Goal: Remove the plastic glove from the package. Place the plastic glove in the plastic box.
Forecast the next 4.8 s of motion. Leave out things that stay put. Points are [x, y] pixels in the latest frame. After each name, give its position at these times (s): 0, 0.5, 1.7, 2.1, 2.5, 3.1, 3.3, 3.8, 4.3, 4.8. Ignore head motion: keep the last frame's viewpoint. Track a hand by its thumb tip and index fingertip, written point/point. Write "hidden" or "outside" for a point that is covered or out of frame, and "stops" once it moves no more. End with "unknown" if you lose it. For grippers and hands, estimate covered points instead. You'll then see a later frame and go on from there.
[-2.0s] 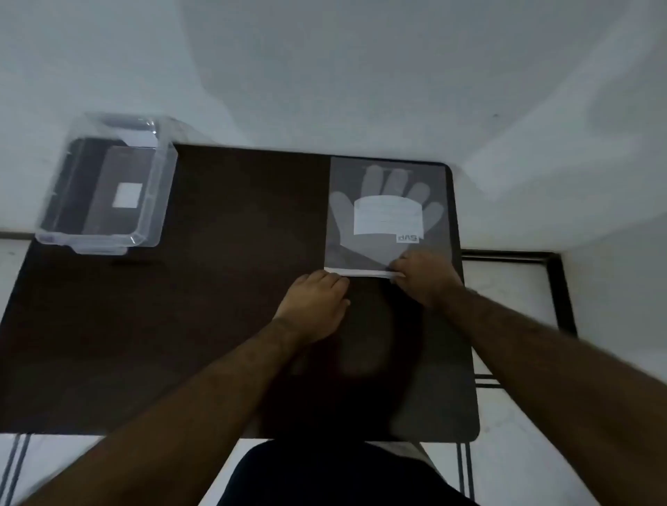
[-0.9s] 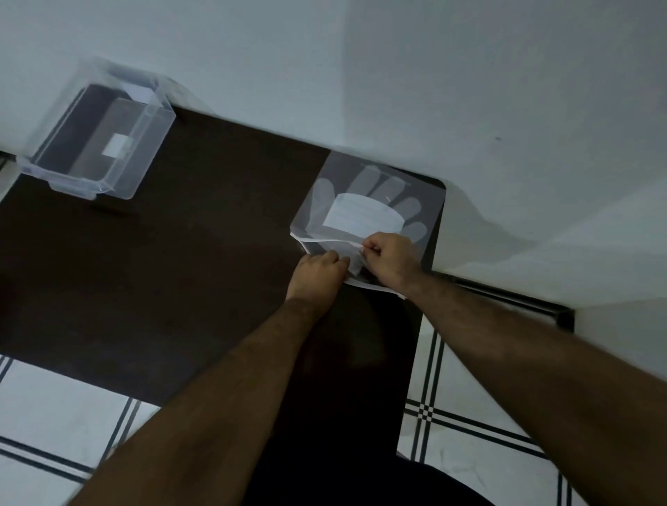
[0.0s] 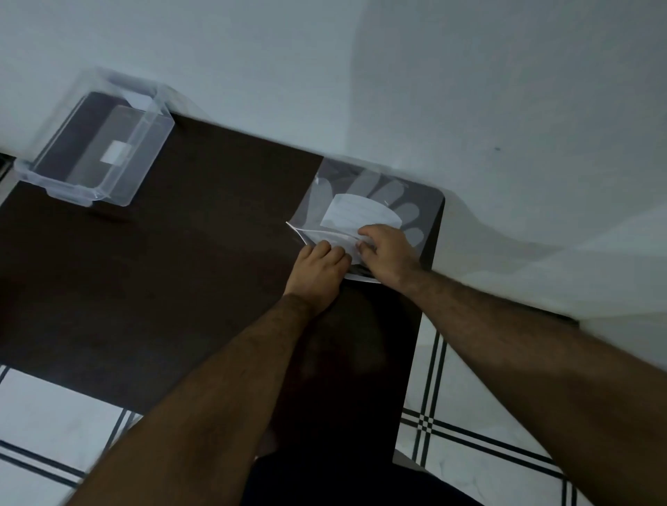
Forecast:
translucent zip package with white label: [363, 216] [357, 225] [360, 223] [360, 224] [355, 229] stops
clear plastic glove: [356, 223] [345, 235] [331, 304] [317, 337] [306, 354] [306, 357] [309, 356] [288, 374] [291, 372] [293, 368]
clear plastic glove: hidden hidden [330, 305] [316, 338] [303, 357] [299, 363] [302, 362] [281, 380] [284, 379] [287, 374]
left hand: [336, 276]/[341, 266] [338, 284]/[343, 274] [314, 370]/[317, 354] [301, 407]/[301, 401] [290, 441]/[289, 439] [205, 423]/[213, 416] [185, 415]/[194, 403] [207, 412]/[212, 415] [234, 394]/[238, 389] [243, 399]/[243, 394]
right hand: [358, 241]/[361, 232] [349, 232]/[360, 216] [335, 258]/[340, 227] [329, 266]/[333, 237] [310, 327]/[314, 303] [226, 401]/[253, 377] [243, 382]/[257, 372] [236, 411]/[239, 409] [248, 411]/[248, 408] [255, 411]/[256, 406]

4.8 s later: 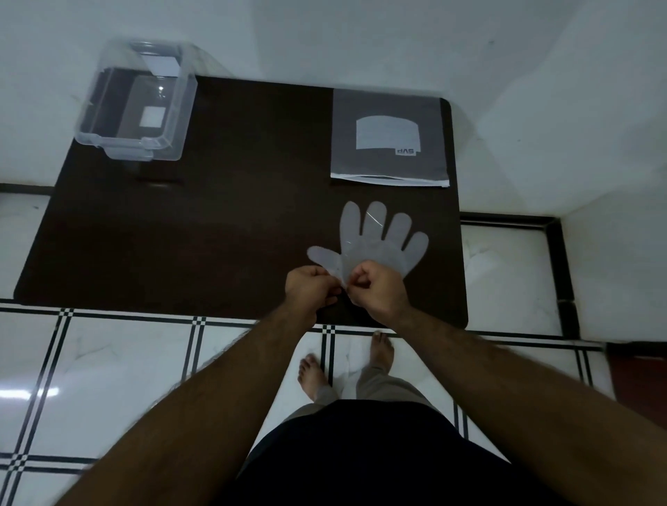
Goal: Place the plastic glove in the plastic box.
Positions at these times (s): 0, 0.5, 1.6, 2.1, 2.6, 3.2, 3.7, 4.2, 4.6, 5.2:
clear plastic glove: [371, 254] [371, 253] [368, 251] [366, 258] [367, 262] [390, 249] [416, 248] [459, 235] [447, 231] [413, 174]
clear plastic glove: [371, 254] [371, 253] [367, 253] [354, 260] [354, 263] [354, 256] [357, 259] [360, 260] [360, 270] [360, 270]
left hand: [338, 286]/[338, 280] [339, 283]/[335, 282] [335, 285]/[328, 276] [321, 289]/[308, 262] [338, 309]/[345, 295] [371, 281]/[380, 263] [375, 292]/[384, 263] [380, 288]/[387, 261] [393, 233]/[387, 204] [354, 131]/[356, 128]
right hand: [351, 291]/[353, 285] [342, 290]/[347, 274] [346, 273]/[346, 263] [370, 266]/[370, 257] [382, 265]/[380, 257] [409, 251]/[408, 243] [440, 240]/[439, 229] [479, 201]/[476, 188] [455, 188]/[451, 163] [371, 109]/[370, 75]

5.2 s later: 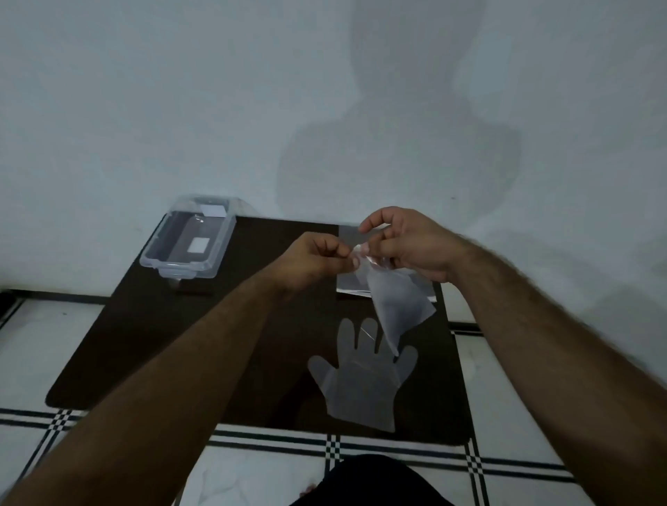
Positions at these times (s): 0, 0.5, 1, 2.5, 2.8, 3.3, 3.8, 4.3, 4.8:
clear plastic glove: [396, 295] [316, 264] [239, 212] [173, 161] [178, 191] [197, 226] [197, 234] stops
left hand: [353, 266]/[355, 263] [269, 223]/[273, 227] [199, 191]/[206, 181] [132, 182]/[139, 187] [147, 214]/[147, 219] [168, 243]/[172, 245] [171, 258]/[174, 260] [167, 258]/[173, 261] [170, 247]/[174, 248]
right hand: [364, 254]/[362, 233] [299, 239]/[298, 216] [220, 193]/[207, 173] [203, 187]/[192, 178] [207, 213]/[200, 213] [208, 252]/[205, 250] [193, 257]/[192, 260] [201, 260]/[201, 259] [194, 259]/[200, 258]

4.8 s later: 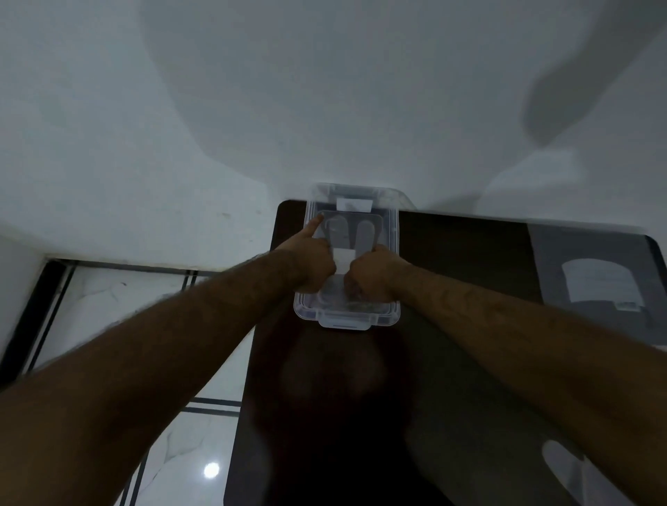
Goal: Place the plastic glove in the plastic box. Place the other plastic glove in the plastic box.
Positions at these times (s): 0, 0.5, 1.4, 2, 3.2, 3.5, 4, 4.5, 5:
clear plastic glove: [348, 256] [348, 255] [352, 260] [349, 270] stops
clear plastic glove: [589, 481] [589, 481] [589, 481] [589, 481] [642, 505] [651, 492] [506, 333] [371, 185] [360, 136]
left hand: [317, 276]/[315, 273] [322, 259]/[327, 243] [324, 300]/[333, 294] [465, 415]/[457, 420] outside [610, 487]/[620, 485] [432, 306]/[444, 298] [297, 135]/[308, 130] [293, 139]/[302, 125]
right hand: [355, 297]/[354, 287] [366, 276]/[370, 268] [375, 263]/[385, 259] [509, 403]/[498, 383] outside outside [565, 295]/[553, 277] [405, 117]/[404, 115] [421, 145]/[416, 136]

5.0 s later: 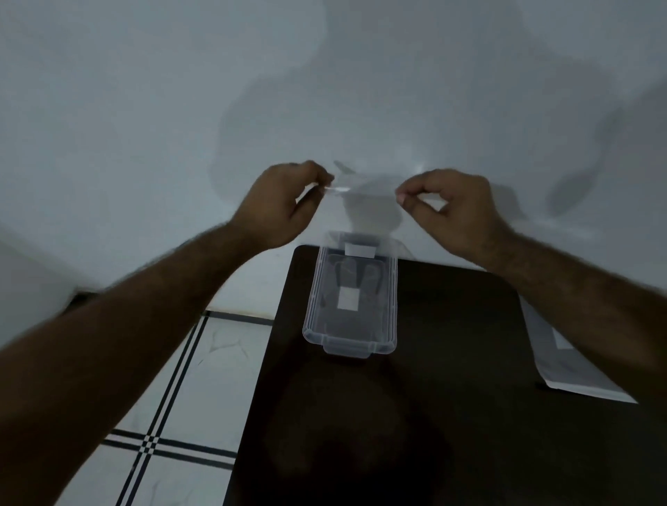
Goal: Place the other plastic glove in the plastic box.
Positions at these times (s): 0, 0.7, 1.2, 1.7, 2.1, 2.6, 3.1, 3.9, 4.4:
clear plastic glove: [365, 190] [362, 262] [355, 288] [351, 293] stops
left hand: [318, 188]/[324, 180] [322, 291]/[324, 288] [327, 307]/[326, 305] [326, 316]/[323, 315] [335, 325]/[325, 321] [336, 295]/[334, 285] [331, 295]/[320, 293] [327, 326]/[331, 321] [328, 319]/[328, 319]
right hand: [407, 196]/[403, 190] [386, 289]/[389, 297] [382, 316]/[385, 318] [360, 304]/[366, 310] [349, 288]/[347, 278] [355, 296]/[352, 282] [360, 303]/[357, 289] [370, 316]/[369, 312] [368, 330]/[364, 326]

